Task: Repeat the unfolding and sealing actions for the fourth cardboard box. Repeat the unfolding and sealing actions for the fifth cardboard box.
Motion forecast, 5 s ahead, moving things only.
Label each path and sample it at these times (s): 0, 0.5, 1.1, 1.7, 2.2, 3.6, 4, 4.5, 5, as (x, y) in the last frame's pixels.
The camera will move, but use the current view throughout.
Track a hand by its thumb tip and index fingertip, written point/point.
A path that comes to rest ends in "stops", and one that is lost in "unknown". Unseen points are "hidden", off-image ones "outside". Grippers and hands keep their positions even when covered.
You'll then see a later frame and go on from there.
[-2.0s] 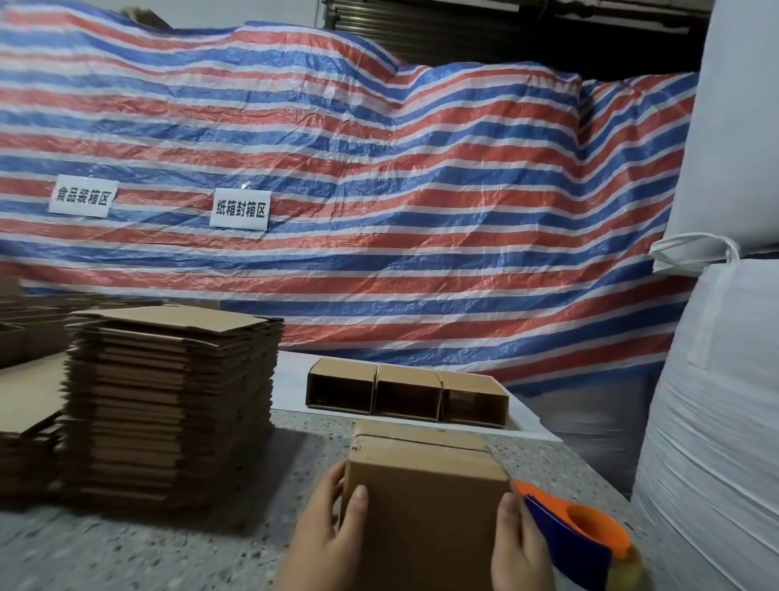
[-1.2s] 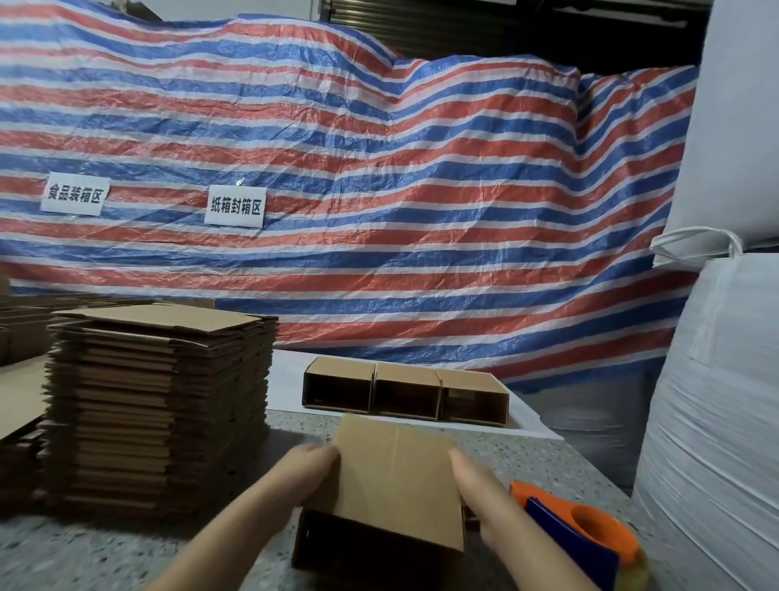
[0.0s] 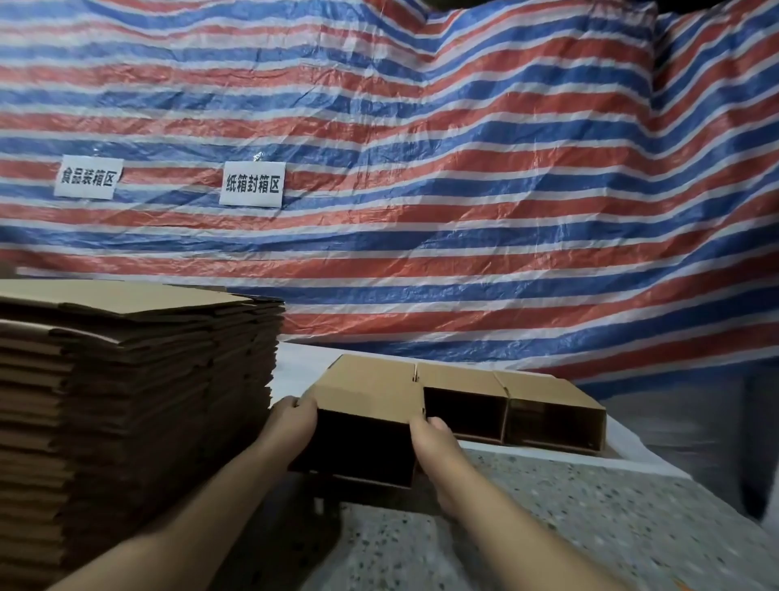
brown cardboard box: (362, 429) (363, 429) (336, 505) stops
brown cardboard box: (116, 295) (116, 295) (116, 295) (106, 301) (305, 184) (499, 588) outside outside outside
left hand: (307, 393)/(310, 407) (309, 402)/(306, 398) (250, 256)/(227, 238) (188, 333)/(186, 327) (210, 109)/(242, 131) (398, 394)/(369, 405) (378, 446)/(350, 458) (410, 438)/(320, 441) (442, 434)/(406, 414)
right hand: (409, 413)/(407, 422) (409, 411)/(414, 429) (445, 354)/(445, 373) (466, 343)/(468, 375) (469, 237)/(478, 264) (718, 418)/(661, 457) (691, 468)/(638, 498) (706, 477)/(637, 505) (778, 472)/(668, 513)

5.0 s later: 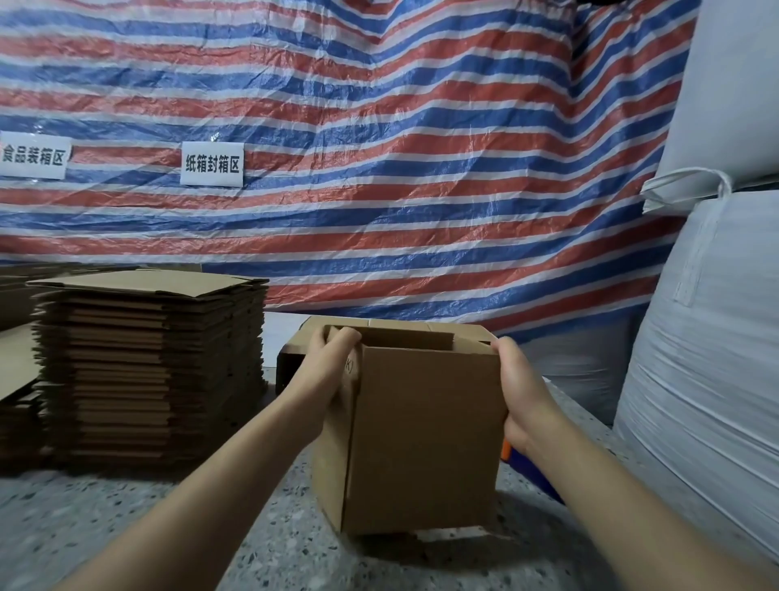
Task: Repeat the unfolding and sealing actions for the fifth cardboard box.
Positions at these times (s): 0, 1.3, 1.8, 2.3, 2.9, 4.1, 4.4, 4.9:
brown cardboard box: (408, 433) (414, 453) (416, 455) (417, 454) (417, 456) (414, 462) (413, 467) (415, 470)
left hand: (358, 329)/(348, 330) (361, 361)/(380, 377) (362, 381)/(363, 372) (366, 383)/(372, 380) (348, 359)/(377, 384) (360, 383)/(344, 330) (355, 389)/(369, 389) (393, 372)/(386, 382)
right hand: (492, 336)/(461, 361) (490, 380)/(461, 416) (494, 386)/(461, 414) (495, 381)/(457, 409) (478, 389)/(469, 421) (469, 397)/(466, 353) (475, 396)/(460, 393) (474, 395)/(462, 395)

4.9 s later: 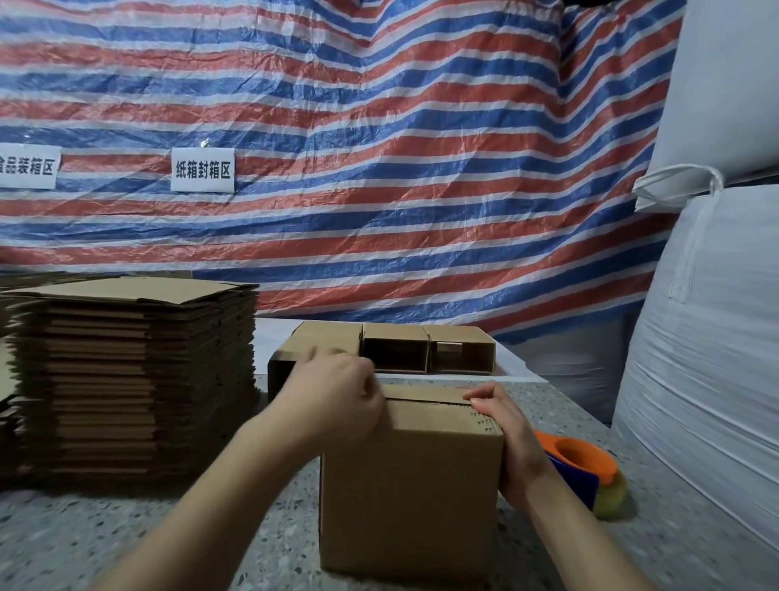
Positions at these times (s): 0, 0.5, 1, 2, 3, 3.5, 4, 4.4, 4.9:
orange and blue tape dispenser: (582, 472) (582, 472) (557, 467) (442, 331) (402, 340) (398, 345) (420, 355) (409, 356) (402, 361)
left hand: (387, 378)/(380, 389) (460, 436)/(443, 397) (460, 436)/(445, 387) (465, 433)/(440, 402) (360, 339)/(375, 351) (358, 354)/(370, 357) (327, 356)/(338, 356) (324, 366)/(320, 391) (318, 380)/(326, 399)
right hand: (471, 400)/(459, 401) (496, 372)/(468, 383) (512, 455)/(554, 466) (454, 286)/(456, 327) (418, 299)/(435, 334) (412, 304)/(433, 337) (417, 320)/(447, 338) (399, 330)/(436, 341) (393, 335)/(431, 343)

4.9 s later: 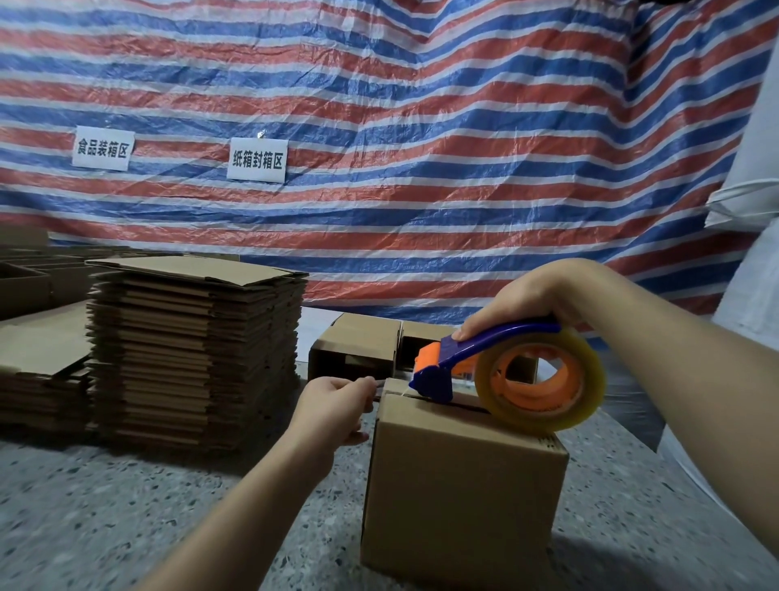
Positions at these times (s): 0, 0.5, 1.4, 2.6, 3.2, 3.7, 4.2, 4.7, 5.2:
orange and blue tape dispenser: (517, 370) (517, 371) (518, 376) (517, 375) (518, 374) (616, 393) (620, 408) (687, 408) (684, 434)
left hand: (369, 375)/(377, 395) (372, 373)/(376, 398) (382, 390)/(383, 422) (401, 415)/(389, 381) (440, 413)/(415, 370) (441, 419)/(417, 383) (518, 457)/(470, 401) (515, 455)/(467, 405) (578, 479)/(528, 389)
right hand: (452, 337)/(487, 349) (452, 338)/(484, 350) (452, 339)/(486, 355) (452, 339)/(483, 352) (452, 337)/(485, 352) (546, 364)/(578, 381) (546, 376)/(570, 388) (610, 376)/(630, 392) (606, 396)/(624, 416)

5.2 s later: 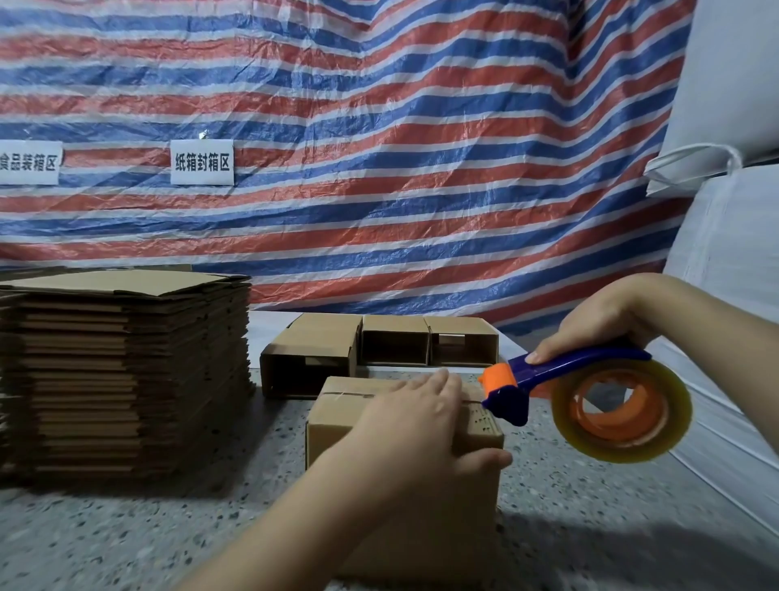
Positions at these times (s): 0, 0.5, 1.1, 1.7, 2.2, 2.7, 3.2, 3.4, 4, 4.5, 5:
orange and blue tape dispenser: (596, 400) (637, 402) (558, 460) (592, 480) stops
left hand: (507, 456)/(463, 372) (503, 450)/(482, 379) (504, 450)/(486, 382) (501, 448)/(483, 387) (501, 445)/(483, 386) (504, 445)/(484, 388) (503, 446)/(483, 385) (504, 445)/(482, 388) (504, 445)/(484, 384) (505, 444)/(481, 376) (506, 447)/(476, 379)
right hand: (531, 370)/(561, 387) (560, 377)/(607, 394) (518, 451)/(562, 462) (495, 385)/(495, 433) (483, 402)/(453, 429) (500, 409)/(483, 407) (495, 436)/(475, 418) (489, 431)/(479, 416) (489, 421)/(464, 423) (487, 425)/(456, 435) (484, 421)/(453, 437)

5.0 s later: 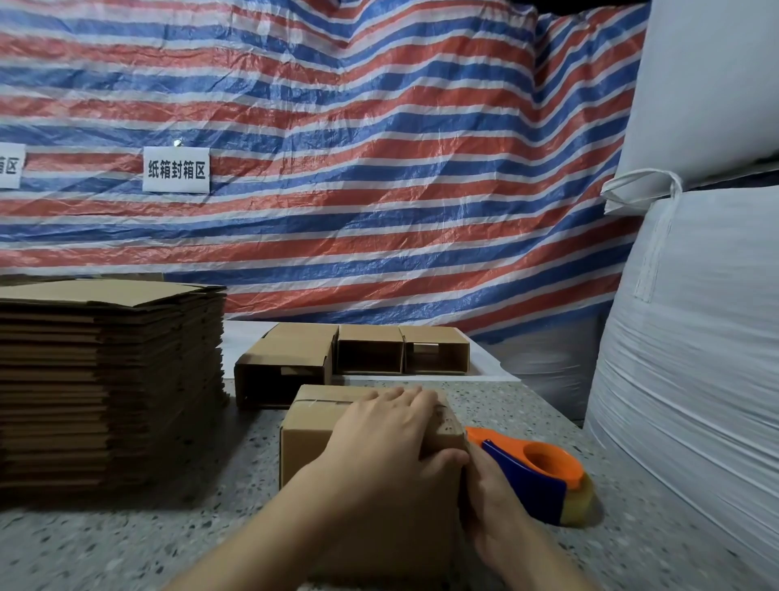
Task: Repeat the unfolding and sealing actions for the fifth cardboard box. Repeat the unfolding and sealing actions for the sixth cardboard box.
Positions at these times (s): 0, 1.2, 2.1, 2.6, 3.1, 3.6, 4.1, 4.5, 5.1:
brown cardboard box: (371, 484) (370, 459) (380, 364) (374, 372) (365, 368) stops
brown cardboard box: (95, 291) (95, 291) (95, 291) (95, 291) (95, 291) (95, 291) (109, 303) (113, 309) (296, 272)
left hand: (467, 446)/(442, 384) (316, 412)/(319, 426) (334, 357)/(344, 336) (337, 368)/(335, 345) (330, 304)/(312, 323) (195, 235)/(173, 266) (181, 324)/(160, 314) (178, 310)/(168, 317) (250, 195)/(249, 215)
right hand: (450, 424)/(422, 441) (436, 396)/(440, 423) (418, 348)/(410, 355) (404, 358)/(402, 365) (397, 320)/(395, 332) (345, 287)/(347, 303) (334, 291)/(337, 307) (329, 298)/(333, 314) (422, 190)/(414, 203)

